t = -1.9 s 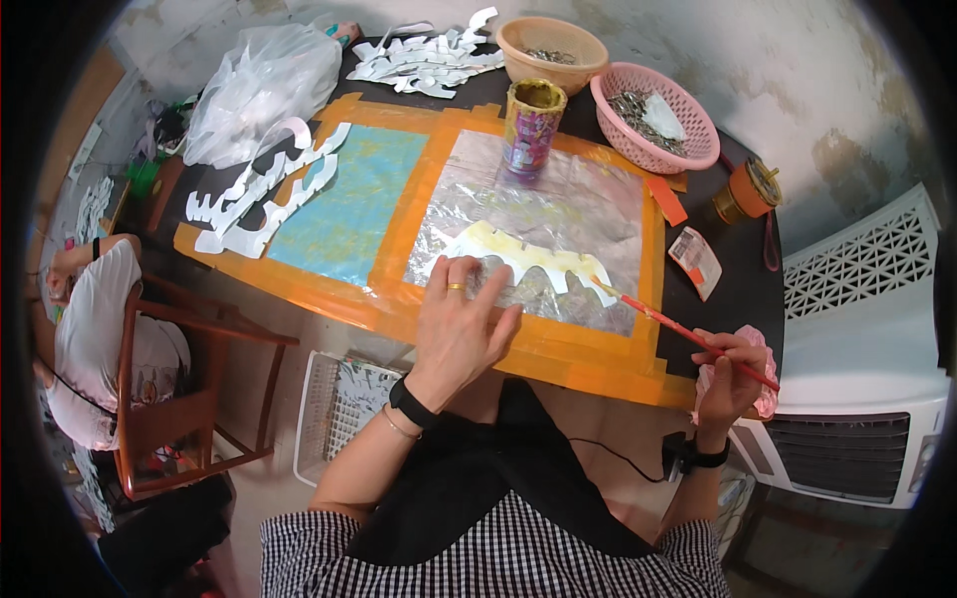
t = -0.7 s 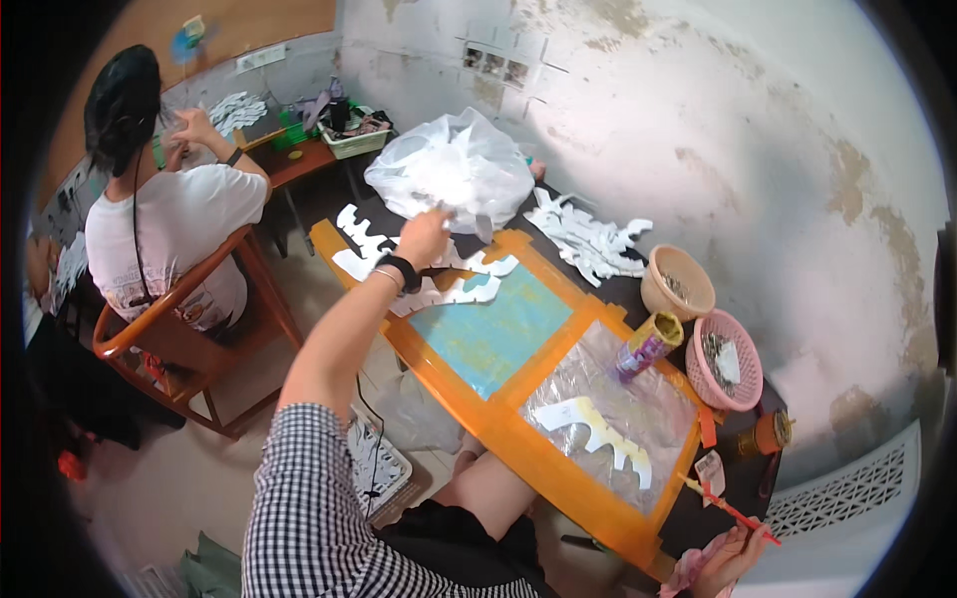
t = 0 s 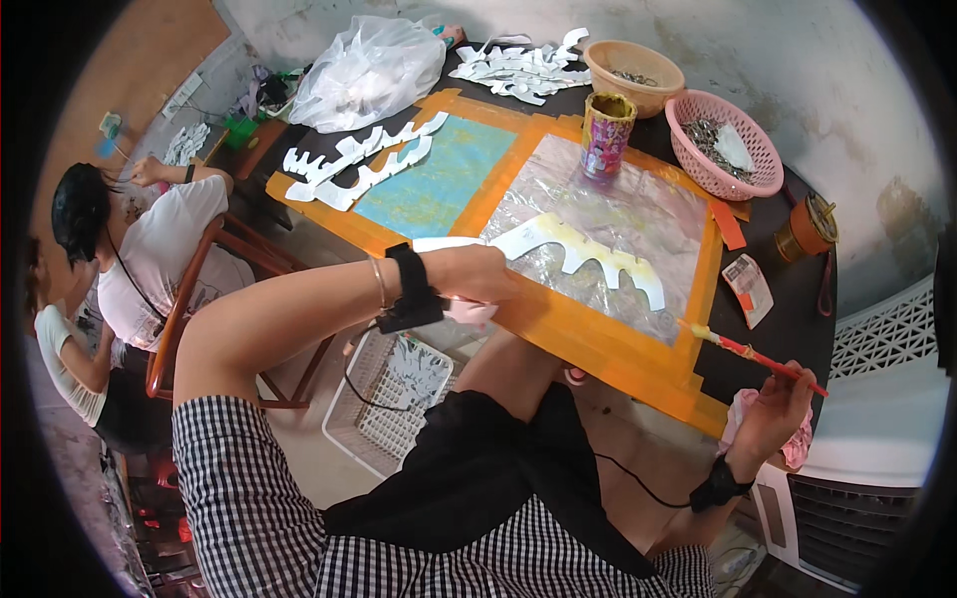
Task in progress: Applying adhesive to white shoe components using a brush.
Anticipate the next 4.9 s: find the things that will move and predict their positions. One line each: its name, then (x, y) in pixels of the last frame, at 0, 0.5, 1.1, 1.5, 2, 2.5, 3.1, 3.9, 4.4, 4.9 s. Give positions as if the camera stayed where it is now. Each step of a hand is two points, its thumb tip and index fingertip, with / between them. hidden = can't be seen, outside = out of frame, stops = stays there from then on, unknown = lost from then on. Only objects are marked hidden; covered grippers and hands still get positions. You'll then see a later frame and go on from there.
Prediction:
red-handled glue brush: (754, 356) (760, 366) (727, 103) (681, 75) (715, 104) (722, 102) (761, 51) (752, 78) (744, 115) (648, 287)
white scalloped shoe piece: (456, 251) (577, 308) stops
left hand: (504, 297)/(483, 297) (573, 298)/(564, 294) (552, 380)/(574, 318) (529, 363)/(547, 317) (520, 365)/(544, 321) (516, 361)/(545, 314) unknown
right hand: (811, 379)/(801, 370) (815, 387)/(804, 384) (761, 103)/(758, 95) (691, 61)/(692, 59) (750, 92)/(748, 93) (795, 113)/(787, 117) (832, 107)/(811, 99) (815, 120)/(810, 116) (813, 168)/(816, 159) (701, 298)/(715, 292)

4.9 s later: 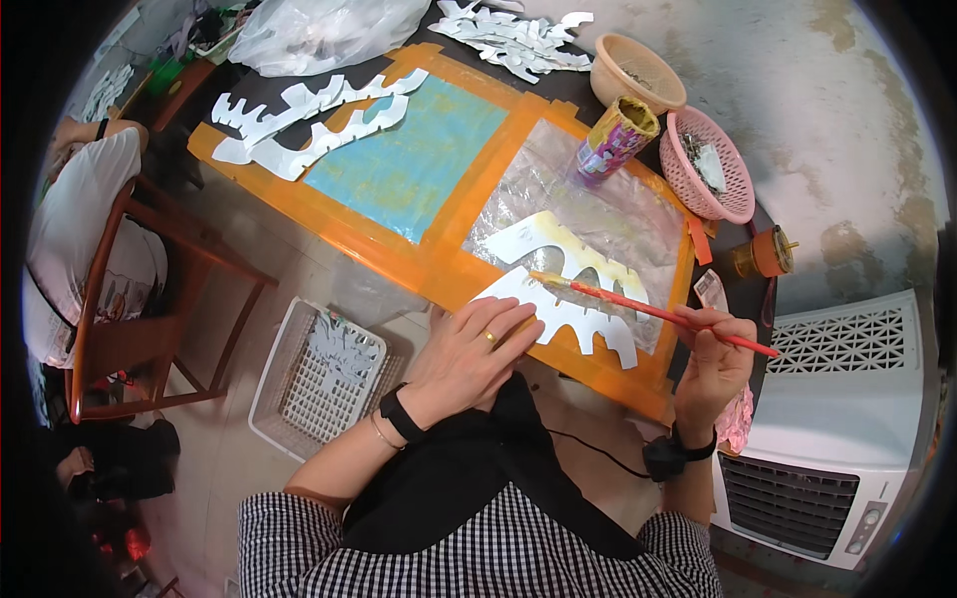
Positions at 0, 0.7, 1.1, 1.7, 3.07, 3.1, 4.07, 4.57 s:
red-handled glue brush: (655, 311) (638, 318) (633, 319) (638, 310) (631, 312) (631, 317) (635, 317) (628, 319)
right hand: (706, 329)/(717, 325) (690, 328)/(699, 323) (686, 326)/(694, 321) (691, 318)/(697, 315) (685, 315)/(687, 311) (689, 317)/(690, 314) (684, 334)/(692, 332) (675, 339)/(685, 337)

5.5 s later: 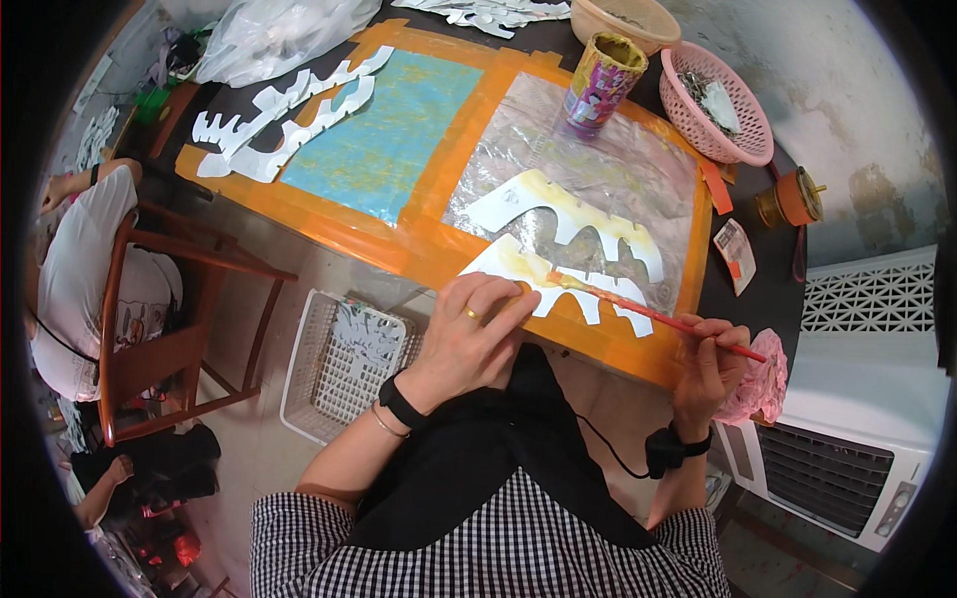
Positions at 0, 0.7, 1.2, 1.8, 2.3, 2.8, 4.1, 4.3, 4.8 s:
red-handled glue brush: (658, 315) (697, 312) (664, 322) (785, 193) (717, 53) (739, 120) (693, 297) (667, 296) (664, 305)
right hand: (707, 338)/(718, 338) (735, 344)/(745, 349) (711, 346)/(722, 350) (852, 246)/(852, 239) (739, 44)/(744, 41) (806, 132)/(802, 134) (749, 301)/(753, 302) (725, 306)/(731, 304) (720, 320)/(728, 320)

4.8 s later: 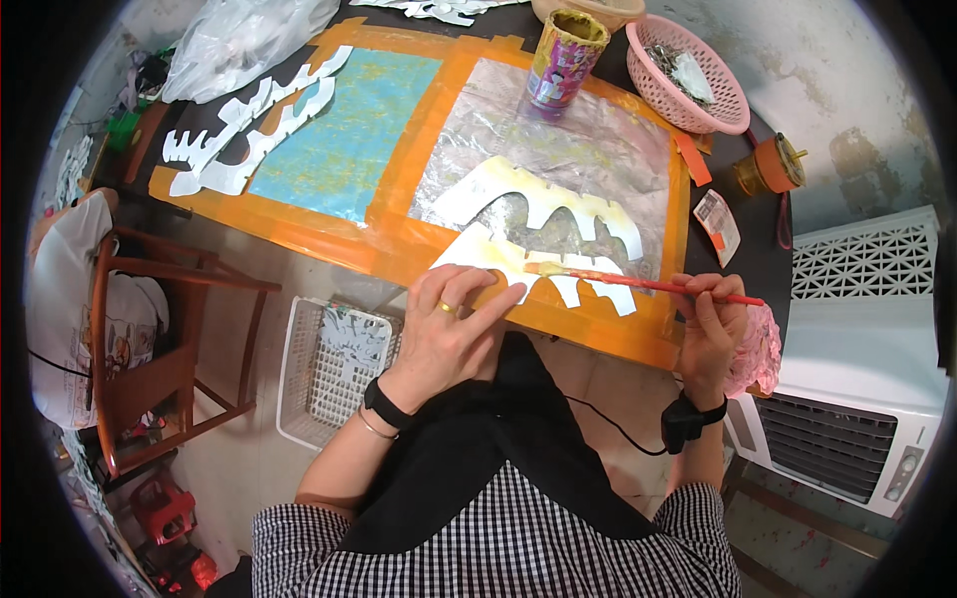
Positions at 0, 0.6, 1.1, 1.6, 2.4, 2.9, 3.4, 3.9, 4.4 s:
red-handled glue brush: (646, 283) (671, 294) (672, 304) (671, 327) (684, 340) (685, 334) (725, 336) (688, 305) (717, 344)
left hand: (481, 329)/(519, 290) (477, 330)/(518, 291) (520, 345)/(550, 305) (537, 338)/(575, 305) (535, 331)/(573, 300) (542, 331)/(571, 303) (538, 330)/(575, 302) stops
right hand: (705, 293)/(714, 292) (725, 312)/(734, 316) (717, 330)/(729, 335) (698, 355)/(714, 378) (710, 373)/(723, 396) (703, 365)/(717, 391) (742, 366)/(754, 379) (714, 326)/(729, 331) (727, 364)/(738, 374)

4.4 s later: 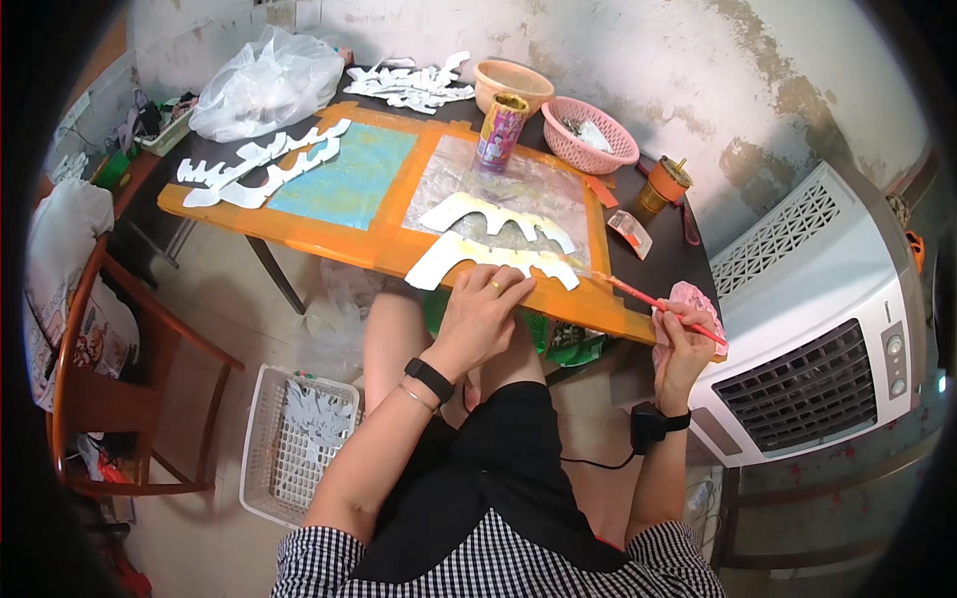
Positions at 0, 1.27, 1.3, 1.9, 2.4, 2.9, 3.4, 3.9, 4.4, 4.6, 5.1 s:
red-handled glue brush: (652, 302) (634, 299) (631, 300) (692, 171) (562, 84) (593, 103) (590, 101) (604, 137) (628, 222) (617, 270) (611, 271)
left hand: (504, 318)/(531, 283) (503, 321)/(529, 284) (503, 322)/(530, 284) (503, 334)/(530, 287) (505, 346)/(531, 298) (499, 340)/(528, 296) (501, 342)/(527, 293) (500, 342)/(527, 296) (524, 332)/(539, 285) (535, 334)/(550, 296) (503, 335)/(523, 304)
right hand: (666, 315)/(679, 319) (663, 320)/(679, 322) (662, 319)/(677, 321) (733, 199)/(741, 194) (578, 80)/(580, 73) (628, 98)/(632, 96) (619, 98)/(622, 97) (646, 131)/(647, 132) (679, 216)/(679, 213) (662, 258)/(665, 254) (652, 264)/(656, 259)

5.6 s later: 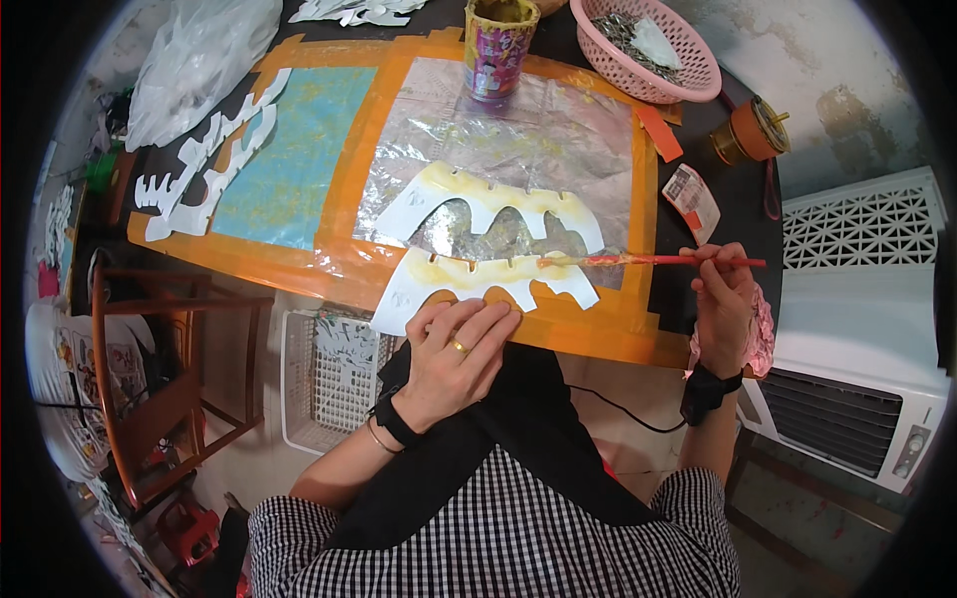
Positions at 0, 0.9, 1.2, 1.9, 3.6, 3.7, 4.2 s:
red-handled glue brush: (653, 260) (643, 259) (658, 271) (629, 274) (589, 255) (590, 254) (601, 260)
left hand: (492, 345)/(513, 314) (490, 341)/(515, 316) (492, 340)/(515, 315) (490, 342)/(517, 314) (490, 346)/(516, 314) (490, 348)/(516, 315) (466, 344)/(477, 311)
right hand: (705, 262)/(715, 258) (698, 263)/(712, 261) (709, 275)/(723, 273) (689, 279)/(706, 276) (648, 261)/(669, 253) (649, 259)/(670, 251) (662, 264)/(682, 261)

